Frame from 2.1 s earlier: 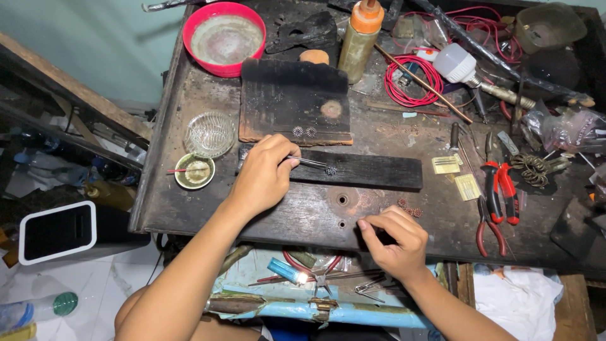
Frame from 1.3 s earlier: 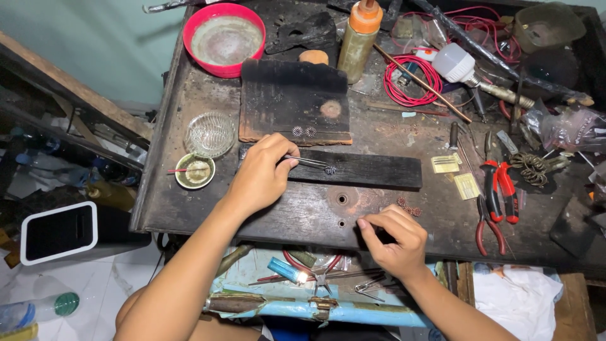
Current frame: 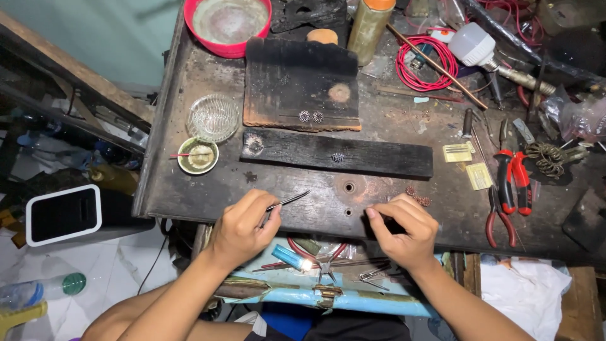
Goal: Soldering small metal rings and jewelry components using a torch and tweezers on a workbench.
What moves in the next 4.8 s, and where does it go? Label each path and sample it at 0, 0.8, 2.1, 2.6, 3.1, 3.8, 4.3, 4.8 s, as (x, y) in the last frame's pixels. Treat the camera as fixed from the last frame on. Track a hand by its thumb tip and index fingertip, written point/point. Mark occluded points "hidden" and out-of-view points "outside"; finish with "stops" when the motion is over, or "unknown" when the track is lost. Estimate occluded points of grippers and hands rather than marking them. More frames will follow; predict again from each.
metal tweezers: (284, 202) (285, 201) (296, 173) (302, 151) (306, 154) stops
left hand: (281, 206)/(282, 205) (281, 205)/(283, 203) (295, 174)/(295, 175) (307, 153)/(306, 153) (312, 154)/(311, 153) stops
right hand: (371, 207)/(370, 212) (370, 206)/(370, 212) (369, 209)/(370, 215) (337, 226)/(338, 213) (305, 214)/(323, 171) (299, 217)/(316, 167) stops

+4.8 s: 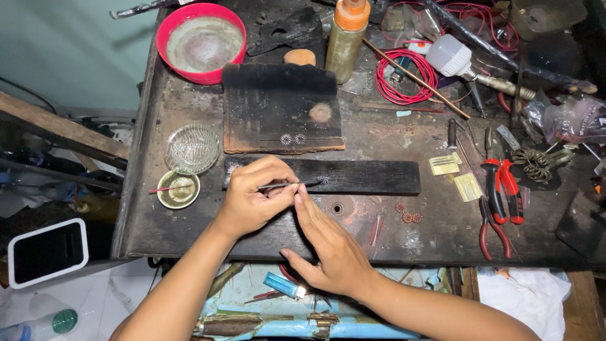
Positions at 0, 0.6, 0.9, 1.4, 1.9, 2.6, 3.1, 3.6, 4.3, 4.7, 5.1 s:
metal tweezers: (288, 185) (287, 185) (287, 185) (287, 185) (287, 185) (286, 185) (286, 185) (286, 185) (298, 221) (315, 234) (301, 242)
left hand: (297, 183)/(294, 183) (297, 184)/(294, 183) (296, 183)/(293, 184) (297, 184)/(293, 184) (296, 184)/(292, 184) (296, 184)/(293, 184) (296, 184)/(293, 184) (296, 184)/(293, 184) (299, 218)/(301, 219) (312, 245)/(306, 250) (61, 216)/(62, 215)
right hand: (284, 250)/(296, 197) (283, 250)/(297, 196) (284, 250)/(296, 197) (283, 251)/(296, 197) (284, 251)/(296, 197) (283, 252)/(296, 197) (283, 251)/(296, 197) (283, 252)/(296, 197) (305, 265)/(311, 256) (346, 275)/(345, 279) (386, 275)/(381, 285)

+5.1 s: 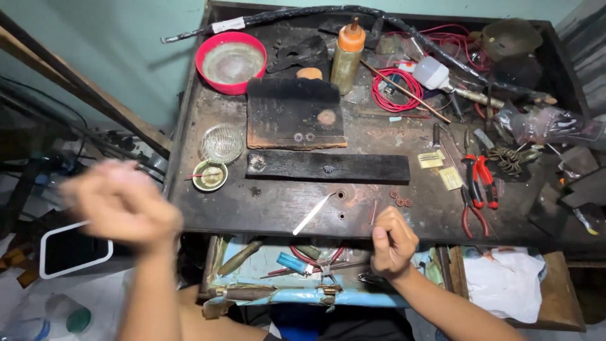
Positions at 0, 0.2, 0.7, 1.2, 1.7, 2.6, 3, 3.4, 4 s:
gas soldering torch: hidden hidden hidden (243, 256) (353, 240) (376, 239) (366, 243) (356, 253) (342, 249)
blue lighter: (294, 263) (294, 263) (294, 263) (294, 263) (294, 269) hidden hidden (340, 211) hidden
left hand: (140, 173)/(139, 174) (131, 174)/(135, 165) (118, 180)/(123, 179) (253, 288)/(258, 298) (291, 279)/(292, 266) (332, 318)/(331, 310) (307, 272)/(314, 289) (335, 197)/(349, 219) (319, 269)/(311, 256)
right hand: (379, 227)/(376, 240) (384, 239)/(383, 258) (379, 257)/(372, 278) (277, 304)/(264, 266) (351, 301)/(349, 279) (351, 280)/(355, 276) (350, 294)/(363, 259) (344, 311)/(362, 268) (328, 305)/(353, 258)

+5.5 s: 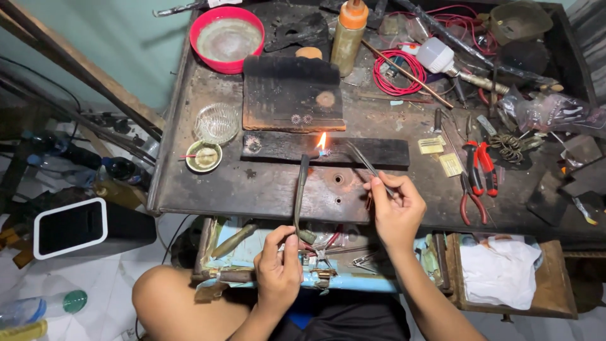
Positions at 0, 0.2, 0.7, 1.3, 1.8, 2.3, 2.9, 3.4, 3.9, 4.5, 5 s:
metal tweezers: (370, 168) (364, 167) (351, 168) (348, 166) stops
right hand: (377, 179)/(377, 182) (369, 177)/(371, 181) (359, 180)/(361, 174) (359, 179)/(359, 173) stops

